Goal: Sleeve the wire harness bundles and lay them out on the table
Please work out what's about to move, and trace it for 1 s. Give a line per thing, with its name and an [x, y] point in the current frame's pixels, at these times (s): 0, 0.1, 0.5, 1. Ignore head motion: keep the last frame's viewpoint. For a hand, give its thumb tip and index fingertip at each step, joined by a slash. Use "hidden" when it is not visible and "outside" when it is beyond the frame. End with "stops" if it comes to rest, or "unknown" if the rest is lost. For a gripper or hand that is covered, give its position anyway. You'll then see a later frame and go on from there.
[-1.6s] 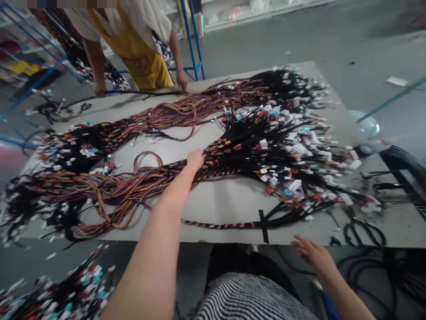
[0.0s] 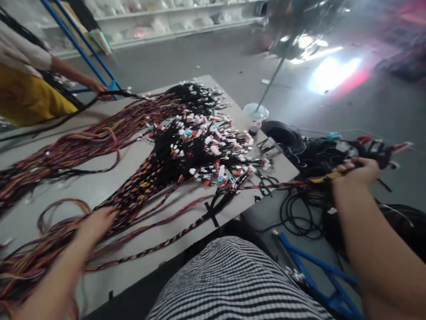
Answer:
striped wire harness with connectors: [293, 185] [291, 174] [299, 141] [278, 135]
right hand: [357, 164]/[358, 162] [348, 152]/[351, 152] [336, 120]/[339, 120] [289, 122]/[287, 127]

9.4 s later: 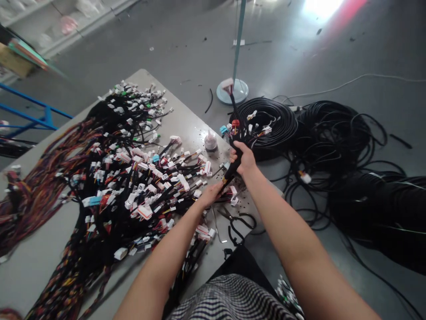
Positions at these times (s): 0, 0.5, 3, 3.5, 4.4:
right hand: [233, 141]/[235, 148] [240, 169]/[246, 168] unknown

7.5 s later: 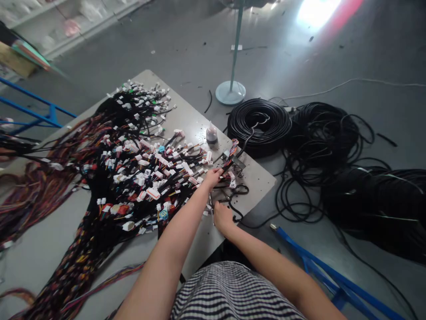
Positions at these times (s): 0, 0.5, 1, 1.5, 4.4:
thin metal hook tool: [213, 212] [211, 216] [246, 196] [244, 191] hidden
left hand: [225, 169]/[225, 173] [223, 169]/[224, 172] [224, 167]/[224, 171] [225, 167]/[224, 172] [222, 176]/[220, 187]
right hand: [218, 212]/[215, 209] [213, 215]/[213, 211] [251, 204]/[247, 201] [248, 196]/[245, 195] unknown

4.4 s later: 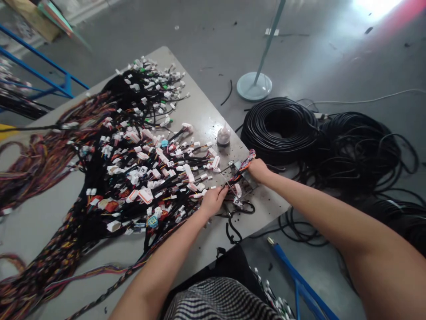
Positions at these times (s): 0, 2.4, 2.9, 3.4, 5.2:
striped wire harness with connectors: [236, 175] [207, 203] [239, 170] [253, 171] [236, 177]
left hand: [227, 189]/[223, 199] [138, 249]/[145, 242] [239, 164]/[241, 179] [243, 175]/[236, 184] [229, 177]/[225, 192]

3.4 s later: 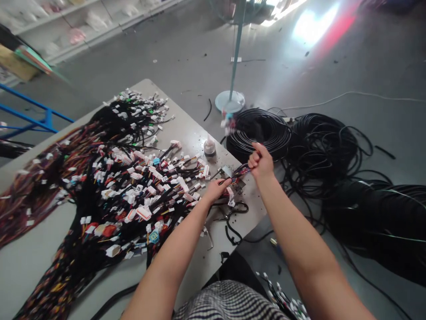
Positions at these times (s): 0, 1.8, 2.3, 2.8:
striped wire harness with connectors: [240, 173] [227, 181] [227, 179] [223, 184]
left hand: [232, 178]/[228, 187] [221, 182]/[220, 197] [222, 176]/[223, 190] [220, 173]/[224, 191]
right hand: [252, 139]/[253, 146] [236, 143]/[237, 148] [234, 148]/[232, 153] [230, 228]/[234, 211]

